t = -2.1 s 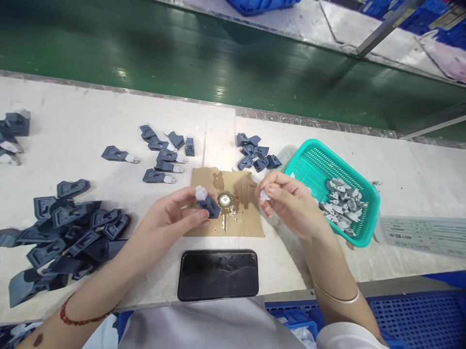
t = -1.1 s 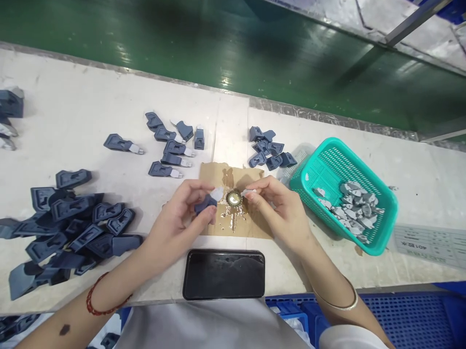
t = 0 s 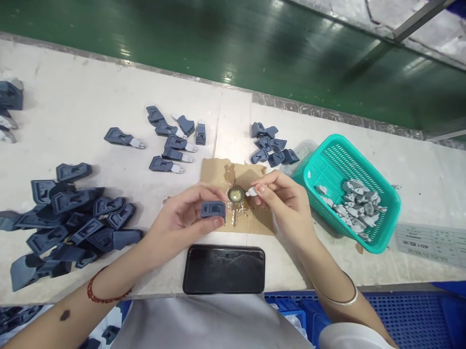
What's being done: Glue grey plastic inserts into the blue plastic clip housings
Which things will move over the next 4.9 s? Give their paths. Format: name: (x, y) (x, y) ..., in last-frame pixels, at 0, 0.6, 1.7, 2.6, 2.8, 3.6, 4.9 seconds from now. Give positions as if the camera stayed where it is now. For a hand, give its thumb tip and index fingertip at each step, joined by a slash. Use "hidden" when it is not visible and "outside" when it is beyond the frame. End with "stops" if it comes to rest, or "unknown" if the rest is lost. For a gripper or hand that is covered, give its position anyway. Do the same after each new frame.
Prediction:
blue clip housing with grey tip: (213, 210) (211, 197) (251, 141) stops
blue clip housing: (122, 215) (122, 215) (117, 218) (218, 212) (218, 214) (214, 218) (157, 173)
small grey plastic insert: (251, 192) (259, 190) (257, 194) (238, 207) (234, 208) (229, 215) (172, 166)
left hand: (227, 219)/(226, 215) (219, 200)/(219, 192) (123, 214)/(136, 215) (225, 218)/(230, 210) (226, 219)/(231, 211) (223, 218)/(225, 218) (128, 180)/(122, 156)
right hand: (255, 184)/(253, 190) (264, 182)/(264, 190) (259, 187)/(261, 196) (243, 205)/(245, 211) (239, 204)/(241, 212) (230, 209)/(240, 223) (322, 179)/(327, 178)

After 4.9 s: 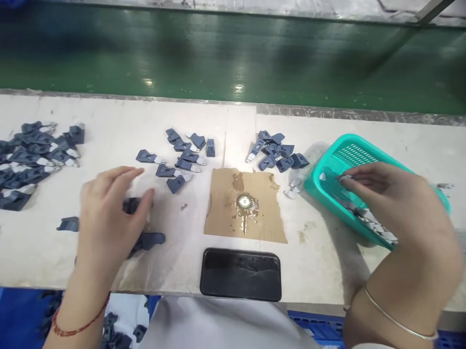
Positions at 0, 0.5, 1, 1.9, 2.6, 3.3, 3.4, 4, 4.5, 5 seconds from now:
blue clip housing: hidden (115, 185) (151, 193) (222, 208) (232, 217) (230, 216) (229, 219) (224, 219) (184, 175) (181, 180)
small grey plastic insert: hidden (299, 201) (260, 198) (252, 200) (242, 213) (238, 215) (242, 214) (233, 213) (211, 192) (190, 172)
left hand: (154, 190)/(150, 172) (129, 181)/(123, 183) unknown
right hand: (339, 181)/(343, 180) (297, 185)/(299, 194) (259, 189)/(258, 198) (251, 194)/(256, 202) (239, 206)/(245, 213) (236, 209)/(243, 218) (239, 207)/(247, 216) (232, 212)/(239, 216) (341, 196)/(344, 199) (342, 183)/(346, 182)

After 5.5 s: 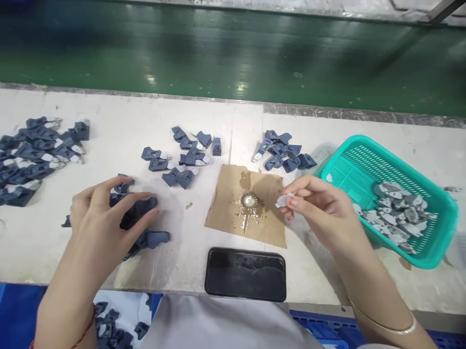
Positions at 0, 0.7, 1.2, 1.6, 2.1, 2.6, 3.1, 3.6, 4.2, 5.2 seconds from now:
blue clip housing: (145, 206) (219, 206) (227, 207) (229, 213) (229, 214) (229, 216) (227, 215) (226, 215) (194, 188) (181, 182)
small grey plastic insert: (284, 201) (252, 201) (250, 202) (250, 206) (243, 209) (241, 212) (240, 211) (239, 216) (202, 187) (195, 180)
left hand: (148, 205)/(148, 200) (225, 211)/(230, 202) (233, 212)/(240, 204) (234, 217)/(239, 211) (235, 217)/(240, 210) (235, 218)/(239, 213) (234, 216)/(237, 214) (226, 215)/(236, 212) (210, 186)/(203, 191) (157, 197)/(152, 186)
right hand: (284, 197)/(285, 197) (255, 201)/(255, 209) (253, 200)/(255, 209) (254, 200)/(258, 207) (245, 205)/(249, 210) (240, 210)/(248, 217) (244, 211)/(245, 217) (264, 211)/(260, 212) (350, 201)/(351, 207) (311, 181)/(304, 183)

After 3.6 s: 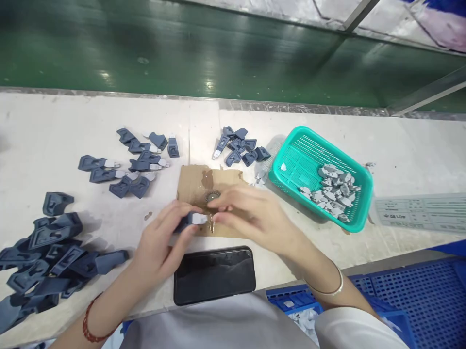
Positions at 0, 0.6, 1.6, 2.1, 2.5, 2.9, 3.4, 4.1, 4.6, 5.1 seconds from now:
blue clip housing: (185, 221) (151, 197) (128, 191) stops
small grey plastic insert: (199, 219) (160, 195) (147, 187) stops
blue clip housing: (57, 204) (57, 204) (53, 206) (51, 208) (35, 197) (158, 217) (179, 209) (189, 215) (193, 219) (195, 223)
small grey plastic insert: hidden hidden (260, 180) (223, 193) (216, 201) (215, 202) (214, 203) (212, 206) (208, 211) (208, 214)
left hand: (186, 222)/(196, 216) (168, 193)/(162, 199) (101, 215)/(94, 203) (63, 209)/(52, 189) (60, 207)/(50, 183) (162, 214)/(169, 203) (185, 210)/(179, 201) (198, 222)/(200, 207) (196, 223)/(202, 211) (196, 227)/(208, 216)
right hand: (218, 211)/(216, 213) (301, 187)/(302, 192) (260, 175)/(255, 178) (222, 192)/(222, 195) (217, 198)/(218, 205) (211, 202)/(211, 209) (213, 202)/(213, 208) (213, 195)/(222, 207) (208, 199)/(220, 215) (203, 203)/(219, 220)

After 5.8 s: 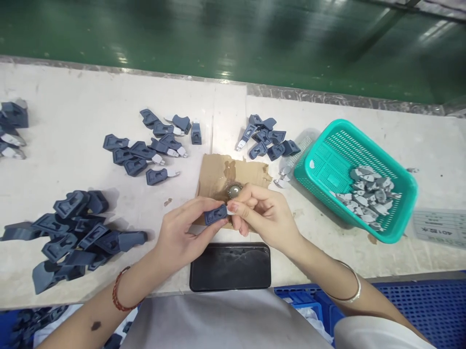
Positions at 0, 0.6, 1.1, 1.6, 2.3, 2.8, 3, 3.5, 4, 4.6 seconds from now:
blue clip housing: (216, 214) (161, 196) (161, 187) (158, 187) stops
small grey plastic insert: (230, 208) (167, 188) (170, 184) stops
blue clip housing: (133, 240) hidden hidden hidden (127, 240) (165, 232) (185, 227) (214, 211) (217, 214) (221, 216)
small grey plastic insert: hidden hidden (328, 184) (351, 168) (261, 190) (235, 194) (236, 194) (236, 193) (238, 192) (231, 207)
left hand: (222, 218)/(224, 211) (180, 182)/(179, 200) (180, 180)/(171, 191) (165, 189)/(155, 178) (127, 241)/(136, 229) (163, 228)/(173, 220) (189, 227)/(195, 218) (214, 214)/(224, 211) (217, 215)/(229, 214) (224, 215)/(229, 215)
right hand: (223, 207)/(234, 215) (329, 185)/(330, 187) (326, 183)/(327, 188) (354, 157)/(348, 164) (263, 186)/(263, 189) (238, 191)/(239, 199) (238, 190)/(239, 198) (236, 192)/(239, 201) (239, 188)/(242, 198) (231, 197)/(235, 209)

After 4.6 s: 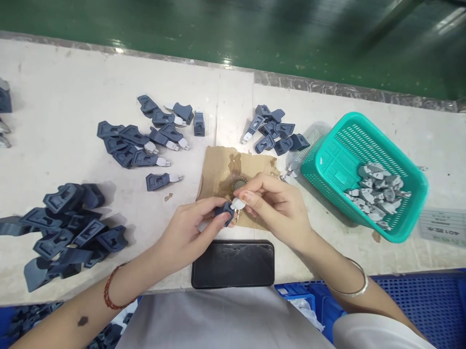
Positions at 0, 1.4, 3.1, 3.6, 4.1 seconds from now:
blue clip housing: (224, 212) (226, 224) (288, 165) stops
blue clip housing: (63, 198) (63, 198) (72, 202) (140, 205) (228, 209)
left hand: (229, 212)/(234, 211) (231, 214)/(246, 223) (83, 198)/(75, 190) unknown
right hand: (239, 194)/(242, 206) (214, 246)/(217, 190) (338, 176)/(343, 172) (365, 177)/(354, 171) (349, 179)/(352, 180)

